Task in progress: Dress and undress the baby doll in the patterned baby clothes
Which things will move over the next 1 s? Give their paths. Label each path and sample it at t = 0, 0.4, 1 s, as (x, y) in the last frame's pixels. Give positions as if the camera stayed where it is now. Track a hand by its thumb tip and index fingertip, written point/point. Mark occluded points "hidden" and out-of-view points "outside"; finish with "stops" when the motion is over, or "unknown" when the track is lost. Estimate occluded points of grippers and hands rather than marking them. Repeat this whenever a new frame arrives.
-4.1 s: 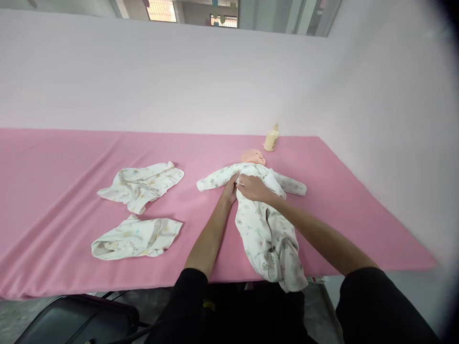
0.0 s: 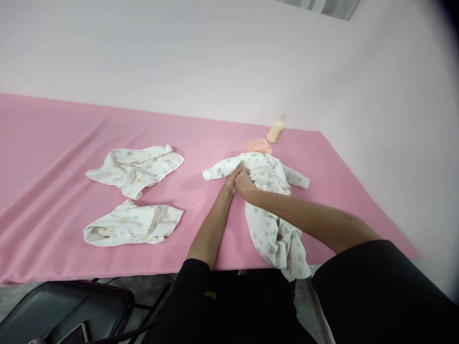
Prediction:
left hand: (243, 163)/(243, 171) (244, 162)/(250, 162) (248, 163)/(254, 163)

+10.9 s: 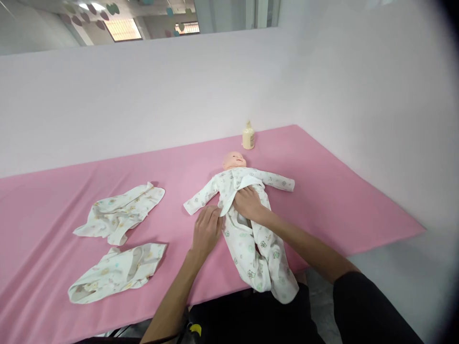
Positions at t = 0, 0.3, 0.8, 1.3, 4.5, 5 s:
left hand: (220, 215)/(224, 212) (221, 208)/(218, 200) (218, 219)/(219, 222) (225, 204)/(224, 197) (228, 197)/(222, 205) (229, 198)/(225, 206)
right hand: (233, 196)/(230, 194) (231, 205)/(227, 201) (224, 206)/(223, 206) (238, 208)/(232, 207) (242, 193)/(239, 196) (238, 195)/(235, 204)

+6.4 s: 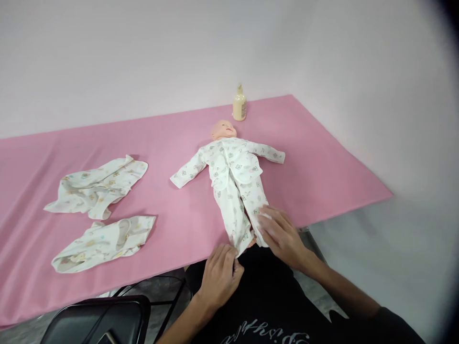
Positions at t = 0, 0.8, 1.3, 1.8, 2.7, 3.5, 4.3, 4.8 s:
white patterned baby pants: (244, 210) (242, 212) (245, 224) stops
white patterned baby shirt: (232, 160) (232, 160) (232, 160) (233, 159) (232, 164) (233, 165) (228, 166) (229, 168)
left hand: (231, 257)/(238, 257) (232, 252)/(236, 242) (226, 220)/(220, 209) (215, 190)/(217, 181) (204, 194)/(204, 186) (221, 200)/(226, 196) (211, 202)/(206, 193) (210, 198)/(214, 197)
right hand: (263, 231)/(256, 218) (254, 249)/(249, 250) (263, 196)/(260, 183) (257, 181)/(252, 183) (264, 180)/(267, 187) (242, 195)/(241, 194) (241, 197)/(240, 196) (264, 168)/(260, 172)

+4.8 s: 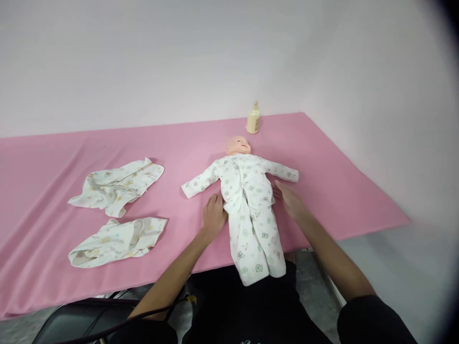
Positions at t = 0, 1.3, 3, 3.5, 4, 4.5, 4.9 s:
white patterned baby shirt: (244, 179) (244, 178) (234, 180) (238, 178) stops
left hand: (222, 206)/(225, 205) (220, 193)/(221, 180) unknown
right hand: (277, 181)/(272, 185) (259, 163)/(251, 168) (234, 209)/(224, 204) (217, 196)/(222, 192) (220, 205)/(226, 204) (221, 206)/(228, 208) (217, 197)/(219, 193)

